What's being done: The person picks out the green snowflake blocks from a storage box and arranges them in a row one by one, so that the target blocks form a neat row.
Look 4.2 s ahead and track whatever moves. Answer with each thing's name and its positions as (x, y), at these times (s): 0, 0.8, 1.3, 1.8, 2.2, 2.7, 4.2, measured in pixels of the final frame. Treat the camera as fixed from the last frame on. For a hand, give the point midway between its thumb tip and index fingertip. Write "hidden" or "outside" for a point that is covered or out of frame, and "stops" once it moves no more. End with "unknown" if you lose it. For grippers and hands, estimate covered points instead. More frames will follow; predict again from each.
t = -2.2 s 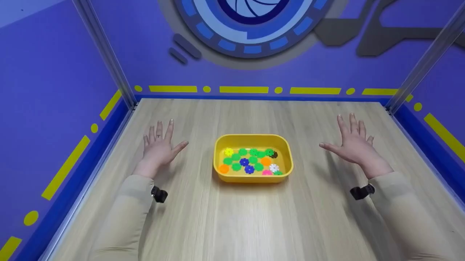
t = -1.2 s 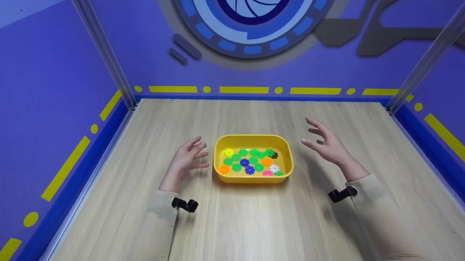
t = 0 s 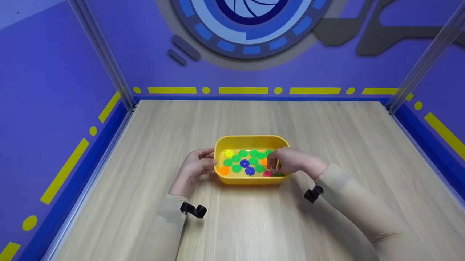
green snowflake block: (278, 174) (277, 168) (276, 164) (290, 148) (298, 146) (295, 153) (296, 155)
right hand: (276, 173) (277, 174) (279, 164) (294, 147) (303, 147) (299, 153) (304, 153)

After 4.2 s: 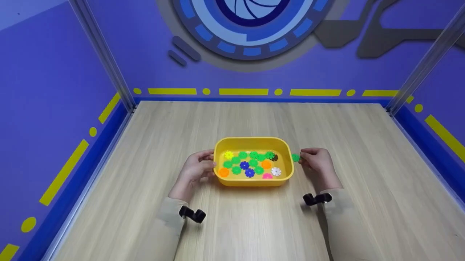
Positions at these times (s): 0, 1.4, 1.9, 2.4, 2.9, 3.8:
right hand: (304, 155) (302, 145) (291, 144) (272, 147) (269, 152) (271, 156)

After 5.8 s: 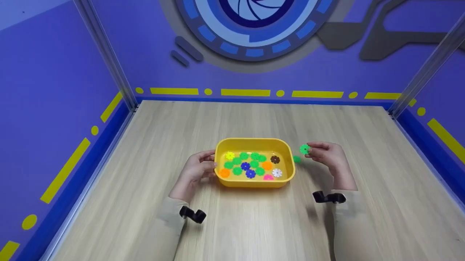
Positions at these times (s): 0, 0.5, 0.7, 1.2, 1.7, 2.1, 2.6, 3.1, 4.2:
green snowflake block: (304, 149) (309, 155) (307, 157) stops
right hand: (311, 149) (314, 154) (312, 157) (311, 158) (312, 158) (314, 157) (315, 157) (315, 155) (305, 146)

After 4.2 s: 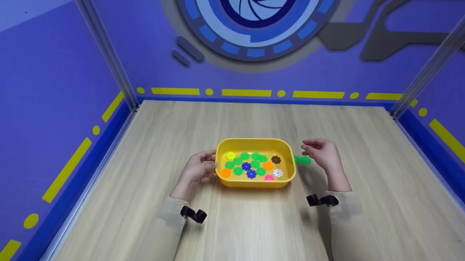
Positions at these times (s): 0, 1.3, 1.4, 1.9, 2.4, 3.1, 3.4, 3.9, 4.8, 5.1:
green snowflake block: (261, 172) (261, 172) (261, 172) (259, 171) (261, 170) (267, 166) (271, 164) (280, 158) (300, 152) (309, 152)
right hand: (305, 146) (264, 164) (262, 166) (261, 171) (262, 173) (271, 168) (273, 164) (284, 159) (304, 152) (311, 151)

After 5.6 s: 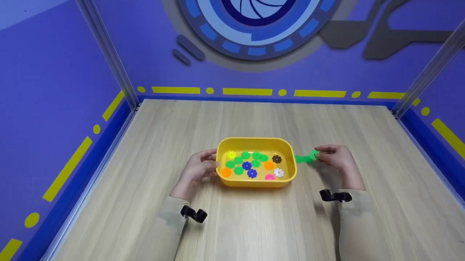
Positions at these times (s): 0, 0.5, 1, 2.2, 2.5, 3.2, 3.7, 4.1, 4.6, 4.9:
right hand: (317, 154) (321, 158) (321, 158) (326, 155) (325, 154) (321, 148) (310, 143) (293, 143) (266, 154) (257, 164)

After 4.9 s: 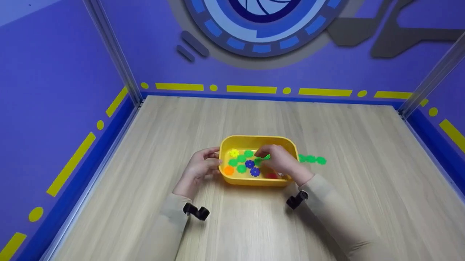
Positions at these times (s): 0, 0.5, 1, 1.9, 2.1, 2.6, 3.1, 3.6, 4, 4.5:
green snowflake block: (259, 162) (260, 163) (265, 164) (279, 158) (284, 157) (301, 151) (309, 149) (320, 149) (328, 152) (332, 157)
right hand: (260, 162) (262, 165) (266, 167) (282, 159) (288, 157) (305, 151) (313, 149) (323, 149) (332, 151) (336, 157)

